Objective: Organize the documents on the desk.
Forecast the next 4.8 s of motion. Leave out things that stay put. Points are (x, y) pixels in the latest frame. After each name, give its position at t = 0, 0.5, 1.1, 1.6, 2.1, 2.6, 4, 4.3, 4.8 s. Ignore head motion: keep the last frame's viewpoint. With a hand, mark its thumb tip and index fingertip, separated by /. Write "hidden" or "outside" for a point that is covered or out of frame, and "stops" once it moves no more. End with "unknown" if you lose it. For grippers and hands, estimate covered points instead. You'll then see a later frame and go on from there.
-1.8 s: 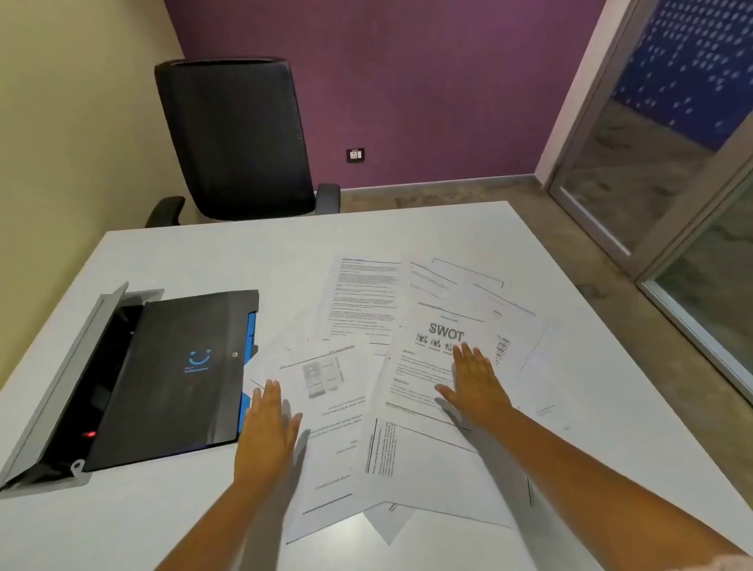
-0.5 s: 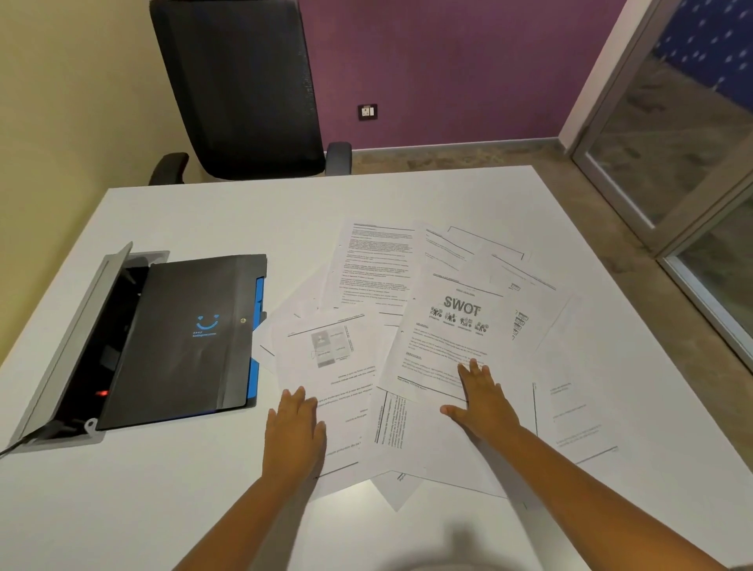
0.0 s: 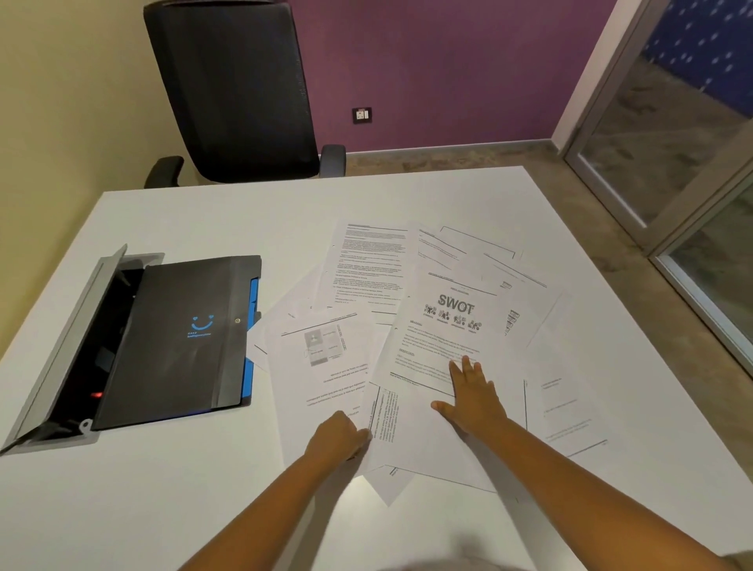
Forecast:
SWOT sheet: (447, 330) (448, 329) (441, 331) (430, 331) (397, 377) (408, 302) (391, 325) (350, 335) (322, 400)
sheet with a small text block: (424, 433) (424, 435) (405, 414) (400, 423) (341, 377) (333, 312) (316, 305) hidden hidden
left hand: (366, 431)/(352, 441) (381, 427)/(360, 429) (328, 372)/(326, 386) (351, 398)/(359, 393) (360, 406)/(360, 398) (341, 326)/(350, 316) (362, 357)/(359, 339) (311, 357)/(306, 350) (267, 423)/(270, 431)
right hand: (431, 399)/(453, 358) (402, 429)/(423, 368) (405, 402)/(426, 347) (432, 396)/(420, 365) (465, 431)/(430, 387) (445, 329)/(446, 316) (423, 356)/(426, 344) (417, 376)/(427, 349) (432, 381)/(440, 382)

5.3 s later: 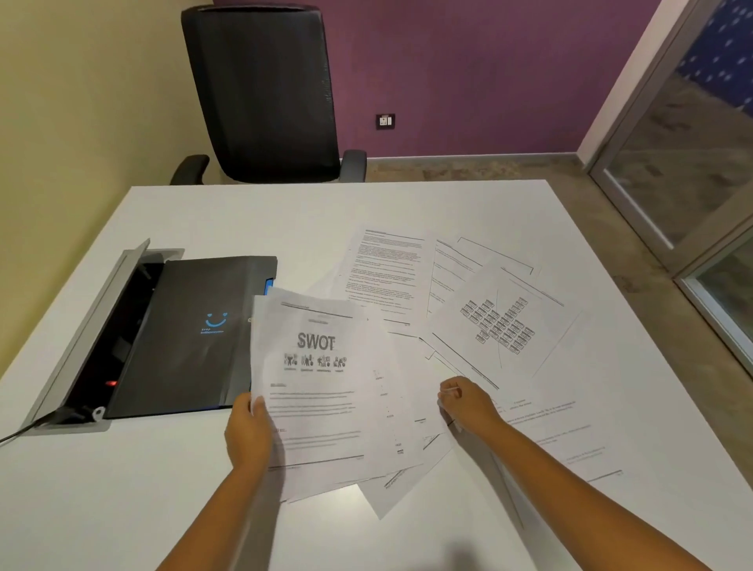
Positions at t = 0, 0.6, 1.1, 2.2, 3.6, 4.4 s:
SWOT sheet: (315, 392) (339, 359) (339, 366) (317, 420) (318, 433) (301, 428)
sheet with a gray diagram: (314, 386) (314, 386) (314, 386) hidden (426, 403) (445, 347)
left hand: (256, 397)/(262, 405) (277, 375)/(288, 380) (319, 377)/(311, 357) (281, 430)/(278, 435) (338, 460)/(315, 415) (369, 377)/(380, 382)
right hand: (442, 392)/(441, 387) (382, 390)/(395, 370) (392, 372)/(380, 367) (429, 394)/(453, 374) (468, 401)/(482, 406) (498, 358)/(496, 352)

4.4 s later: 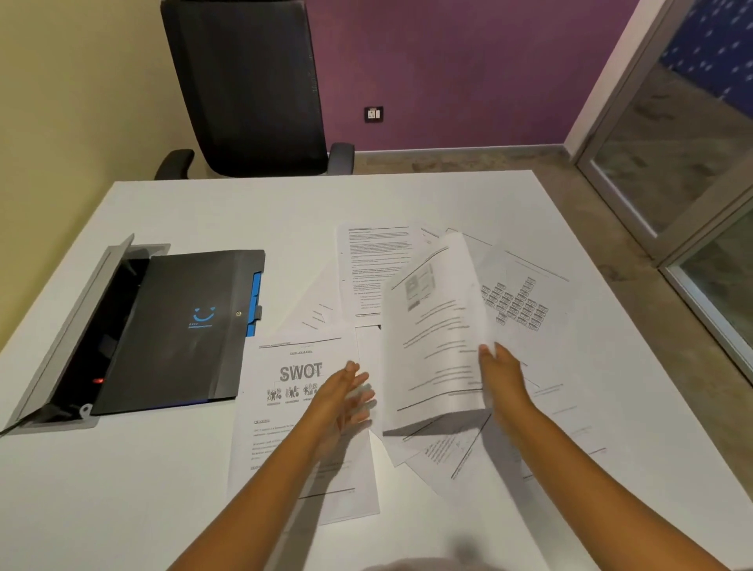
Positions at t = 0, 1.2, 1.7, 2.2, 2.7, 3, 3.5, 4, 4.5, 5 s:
sheet with a gray diagram: (433, 336) (382, 385) (382, 383) (387, 381) (385, 382) (384, 392) (371, 455) (352, 251) (301, 296) hidden
sheet with an organization chart: (518, 304) (518, 304) (514, 292) (514, 289) (498, 294) (442, 309) (392, 366) (387, 319) (381, 312) (384, 337)
left hand: (356, 365)/(368, 370) (337, 415)/(338, 406) (338, 416)/(340, 407) (339, 416)/(338, 405) (337, 415)/(340, 409) (338, 414)/(344, 418) (337, 409)/(336, 394) (334, 353)/(341, 339) (322, 365)/(322, 350) (348, 353)/(338, 334)
right hand: (483, 344)/(482, 338) (472, 380)/(483, 352) (478, 377)/(505, 344) (483, 372)/(531, 341) (504, 349)/(504, 356) (448, 385)/(444, 390) (415, 420)/(423, 429) (432, 332)/(432, 319) (431, 344)/(431, 322) (423, 358)/(425, 331)

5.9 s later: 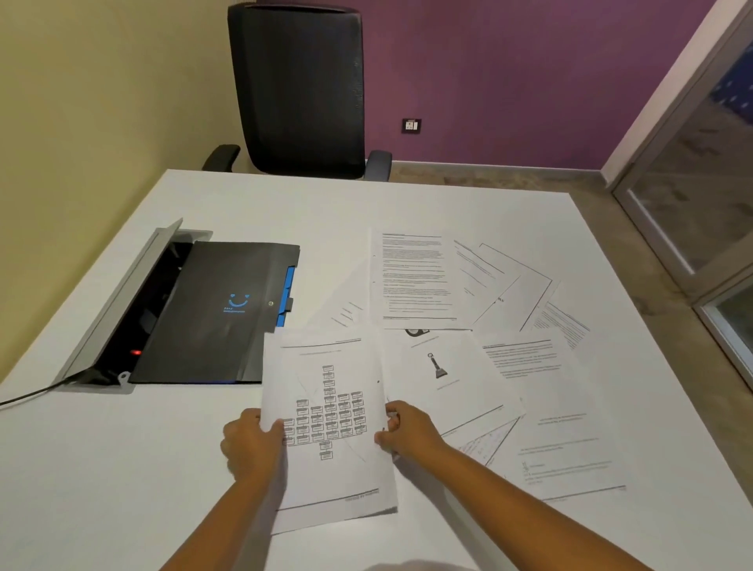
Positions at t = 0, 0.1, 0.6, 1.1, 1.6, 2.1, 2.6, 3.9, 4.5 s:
awards sheet with trophy pictures: (441, 374) (441, 374) (441, 374) (441, 374) (450, 358) (505, 361) (555, 310) (463, 317) (479, 308)
left hand: (278, 422)/(262, 422) (279, 427)/(254, 422) (281, 419)/(248, 399) (291, 415)/(263, 403) (286, 410)/(259, 397) (301, 402)/(293, 391) (345, 387)/(344, 387) (393, 332)/(394, 306) (398, 340)/(404, 330)
right hand: (377, 436)/(379, 420) (373, 436)/(383, 429) (373, 422)/(370, 426) (488, 399)/(524, 376) (494, 397)/(514, 381) (581, 394)/(582, 392) (592, 383)/(593, 389) (483, 324)/(490, 301) (477, 340)/(489, 326)

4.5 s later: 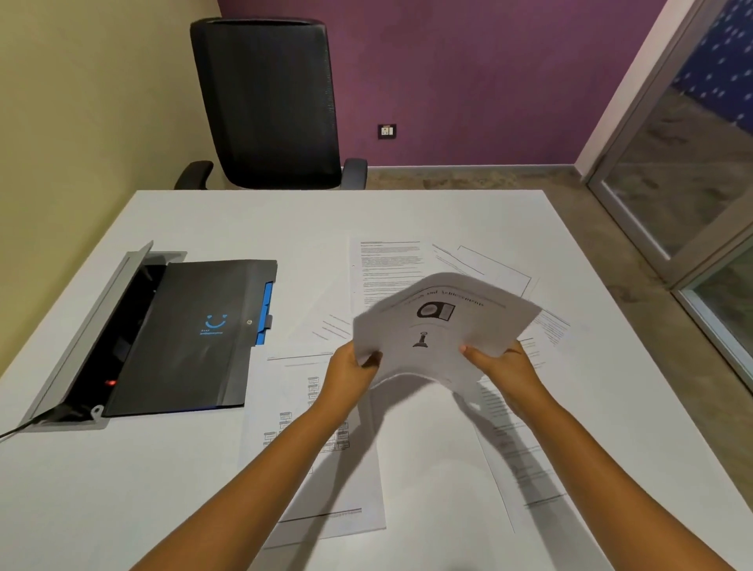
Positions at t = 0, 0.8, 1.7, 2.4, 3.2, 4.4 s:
awards sheet with trophy pictures: (429, 332) (337, 409) (326, 391) (325, 362) (310, 424) (270, 401)
left hand: (378, 352)/(384, 342) (277, 415)/(265, 397) (265, 401)/(269, 389) (274, 379)/(271, 366) (266, 432)/(256, 431) (324, 399)/(333, 395)
right hand: (457, 345)/(468, 331) (382, 423)/(388, 401) (373, 399)/(376, 386) (370, 377)/(371, 360) (412, 416)/(421, 397) (429, 384)/(451, 357)

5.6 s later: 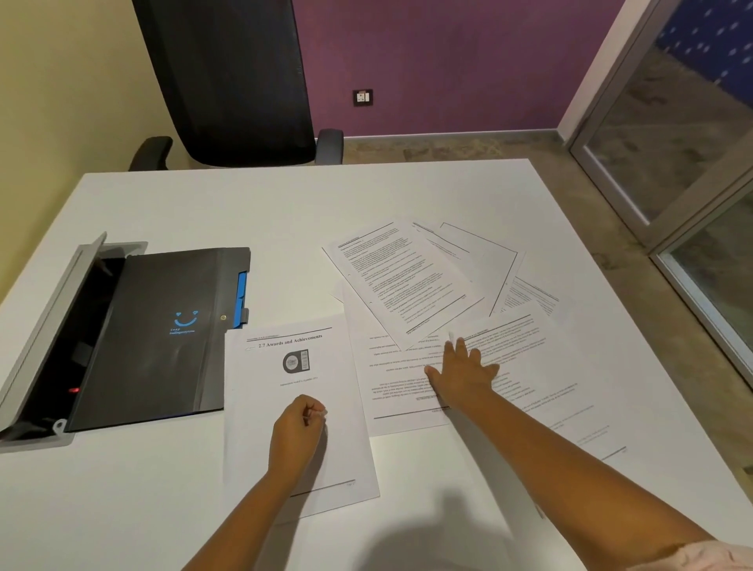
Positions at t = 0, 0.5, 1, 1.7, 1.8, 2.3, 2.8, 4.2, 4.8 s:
text sheet with signatures: (529, 383) (437, 418) (356, 373) (344, 365) (342, 362) (343, 372) (337, 435) (328, 321) hidden
sheet of dense text: (401, 280) (401, 280) (401, 280) (388, 266) (388, 265) (421, 237) (368, 361) (411, 395) (325, 391)
left hand: (311, 414)/(323, 415) (383, 429)/(374, 391) (305, 377)/(310, 370) (297, 377)/(302, 375) (295, 377)/(300, 375) (297, 388)/(301, 381) (310, 395)/(315, 415) (365, 358)/(354, 334) (286, 397)/(273, 385)
right hand: (426, 365)/(449, 342) (382, 316)/(397, 303) (391, 318)/(386, 315) (448, 296)/(478, 295) (450, 299)/(469, 297) (498, 289)/(497, 283) (456, 410)/(449, 402) (449, 355)/(456, 325) (406, 387)/(400, 364)

